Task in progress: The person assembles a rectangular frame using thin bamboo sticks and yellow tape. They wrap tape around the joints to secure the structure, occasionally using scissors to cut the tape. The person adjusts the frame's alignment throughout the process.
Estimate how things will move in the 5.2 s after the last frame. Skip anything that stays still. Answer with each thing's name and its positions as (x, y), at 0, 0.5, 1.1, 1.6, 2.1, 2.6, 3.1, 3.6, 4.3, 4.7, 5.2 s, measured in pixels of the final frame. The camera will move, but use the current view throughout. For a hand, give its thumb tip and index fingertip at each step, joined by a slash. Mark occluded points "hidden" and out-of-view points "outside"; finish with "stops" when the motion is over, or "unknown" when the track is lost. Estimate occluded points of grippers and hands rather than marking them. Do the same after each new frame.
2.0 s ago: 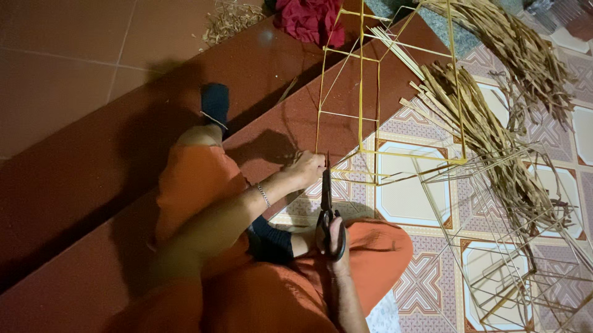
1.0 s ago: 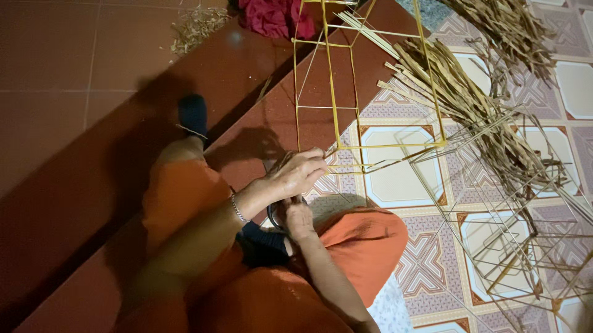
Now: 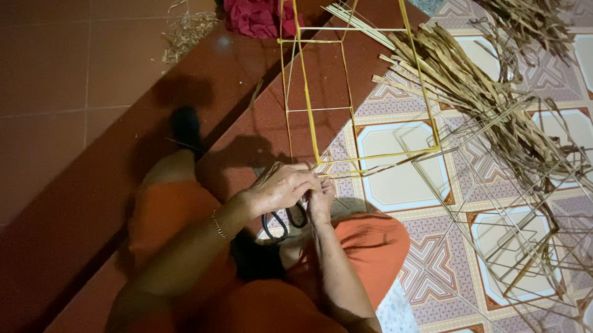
roll of yellow tape: hidden hidden hidden hidden hidden hidden (291, 186) (292, 177) (300, 199) (298, 200) (294, 199)
yellow-taped bamboo box frame: (350, 79) (353, 76) (353, 73) (349, 75) (344, 74) (341, 73) (339, 67) (339, 67) (349, 66) stops
left hand: (311, 185)/(315, 186) (308, 186)/(311, 185) (288, 199)/(294, 192) (308, 192)/(308, 192) (306, 180)/(307, 181) (309, 182)/(314, 180) (305, 186)/(300, 186) (298, 150)/(303, 151) (309, 183)/(313, 186) stops
right hand: (316, 174)/(312, 183) (315, 175)/(312, 174) (316, 175)/(312, 181) (313, 180)/(312, 183) (302, 187)/(307, 183) (297, 185)/(301, 183) (301, 183)/(303, 180) (298, 184)/(298, 177) (295, 186)/(296, 181) (350, 175)/(345, 169) (385, 159)/(371, 152)

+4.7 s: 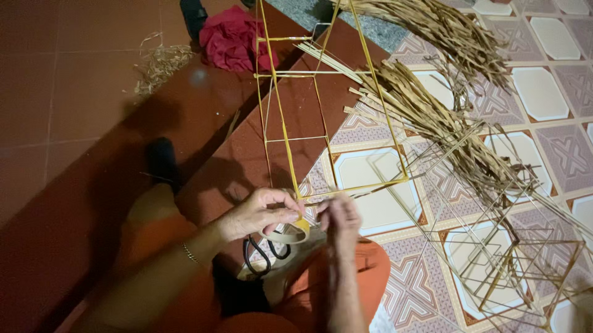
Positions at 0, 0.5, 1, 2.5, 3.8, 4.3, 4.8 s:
roll of yellow tape: (285, 230) (282, 229) (276, 224) (300, 184) (301, 202) (308, 208) (300, 199)
yellow-taped bamboo box frame: (324, 102) (328, 104) (326, 105) (343, 106) (351, 103) (351, 107) (345, 101)
left hand: (295, 216)/(298, 216) (291, 215)/(296, 215) (288, 215)/(291, 216) (296, 163)/(300, 162) (307, 189)/(310, 188) (314, 196)/(316, 194) (305, 183)/(309, 182)
right hand: (333, 201)/(329, 195) (366, 186)/(352, 179) (374, 199)/(358, 201) (333, 190)/(332, 181) (321, 200)/(334, 185) (328, 192)/(329, 189) (325, 200)/(321, 203)

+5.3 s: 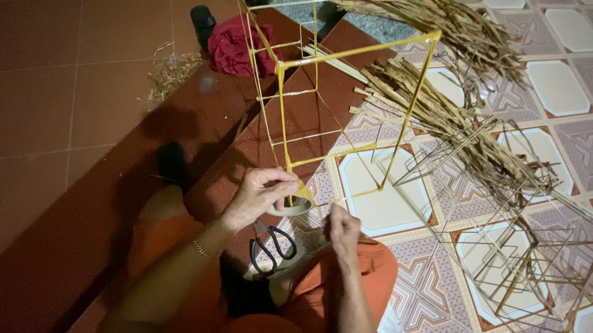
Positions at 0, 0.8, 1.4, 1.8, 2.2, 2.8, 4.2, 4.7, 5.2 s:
left hand: (294, 185)/(299, 185) (298, 196)/(303, 193) (295, 200)/(298, 200) (294, 197)/(300, 198) (296, 198)/(300, 198) (296, 204)/(298, 201) (294, 182)/(297, 181) (294, 205)/(298, 207) (296, 221)/(298, 223)
right hand: (337, 205)/(328, 218) (371, 160)/(374, 146) (376, 165)/(370, 161) (374, 162)/(366, 159) (345, 166)/(334, 153) (299, 177)/(295, 169) (319, 184)/(316, 191) (295, 208)/(293, 202) (299, 214)/(301, 207)

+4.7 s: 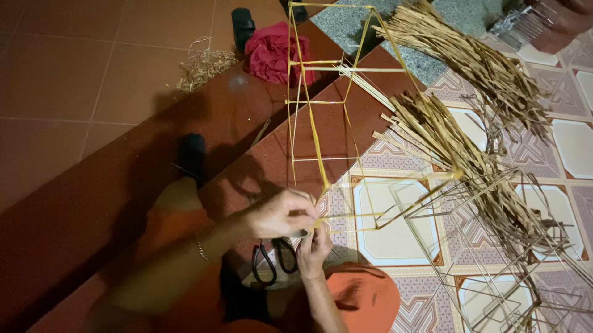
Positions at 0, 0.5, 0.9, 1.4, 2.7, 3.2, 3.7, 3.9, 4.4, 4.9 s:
roll of yellow tape: (306, 227) hidden hidden hidden (313, 205) (313, 204) (317, 193) (329, 170) (321, 141) (323, 133)
yellow-taped bamboo box frame: (361, 122) (357, 122) (360, 119) (367, 118) (362, 135) (362, 135) (362, 135) (362, 135) (368, 148) (364, 149)
left hand: (315, 224)/(318, 226) (311, 238)/(312, 241) (310, 246)/(312, 248) (310, 246)/(311, 244) (311, 205)/(325, 195) (316, 209)/(328, 196) (320, 230)/(331, 170) (306, 193)/(311, 187) (340, 118)/(329, 115) (360, 119)/(340, 121)
right hand: (310, 224)/(309, 218) (312, 230)/(314, 224) (314, 231)/(325, 227) (336, 227)/(339, 228) (327, 211)/(332, 203) (333, 204)/(337, 207) (354, 183)/(358, 182) (375, 163)/(377, 164) (430, 111)/(429, 110) (427, 117)/(426, 113)

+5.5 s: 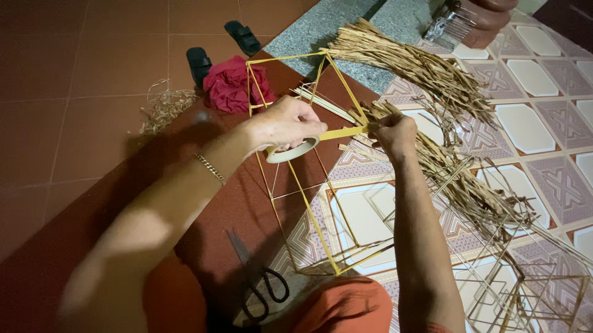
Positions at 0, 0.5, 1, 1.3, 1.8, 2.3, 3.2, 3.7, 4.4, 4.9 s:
roll of yellow tape: (292, 149) (259, 154) (251, 166) (246, 166) (236, 165) (226, 164) hidden hidden (266, 175) (274, 145)
yellow-taped bamboo box frame: (324, 162) (321, 159) (320, 159) (308, 157) (296, 145) (303, 160) (317, 162) (322, 158) (321, 163) (322, 150)
left hand: (323, 129)/(315, 137) (292, 136)/(273, 141) (282, 145)/(260, 153) (275, 136)/(278, 135) (278, 149)/(268, 150) (274, 146)/(272, 153) (289, 148)/(278, 150) (288, 138)/(275, 146) (271, 160)/(271, 159) (261, 141)/(263, 156)
right hand: (371, 126)/(376, 126) (365, 121)/(377, 113) (365, 122)/(371, 117) (362, 120)/(358, 117) (350, 123)/(349, 126) (336, 134)/(339, 131) (357, 126)/(345, 128) (295, 154)/(291, 138) (280, 153)/(281, 153) (325, 115)/(318, 117)

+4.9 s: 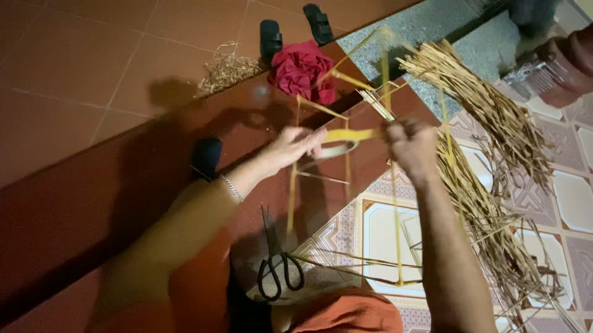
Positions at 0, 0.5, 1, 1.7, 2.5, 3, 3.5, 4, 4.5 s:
roll of yellow tape: (334, 144) (377, 167) (341, 166) (263, 136) (262, 141) (262, 145) (266, 161) stops
yellow-taped bamboo box frame: (375, 162) (342, 181) (337, 181) (345, 190) (345, 185) (349, 182) (354, 187) stops
left hand: (323, 137)/(318, 151) (374, 153)/(375, 159) (356, 152)/(344, 162) (301, 154)/(290, 141) (299, 158)/(292, 153) (303, 159)/(299, 155) (307, 168)/(300, 163) (310, 174)/(309, 171) (309, 167)/(307, 173)
right hand: (392, 130)/(384, 129) (416, 175)/(413, 182) (402, 188)/(397, 195) (408, 198)/(405, 206) (394, 195)/(399, 196) (405, 184)/(407, 184) (369, 179)/(368, 174) (339, 177)/(343, 174) (361, 178)/(370, 179)

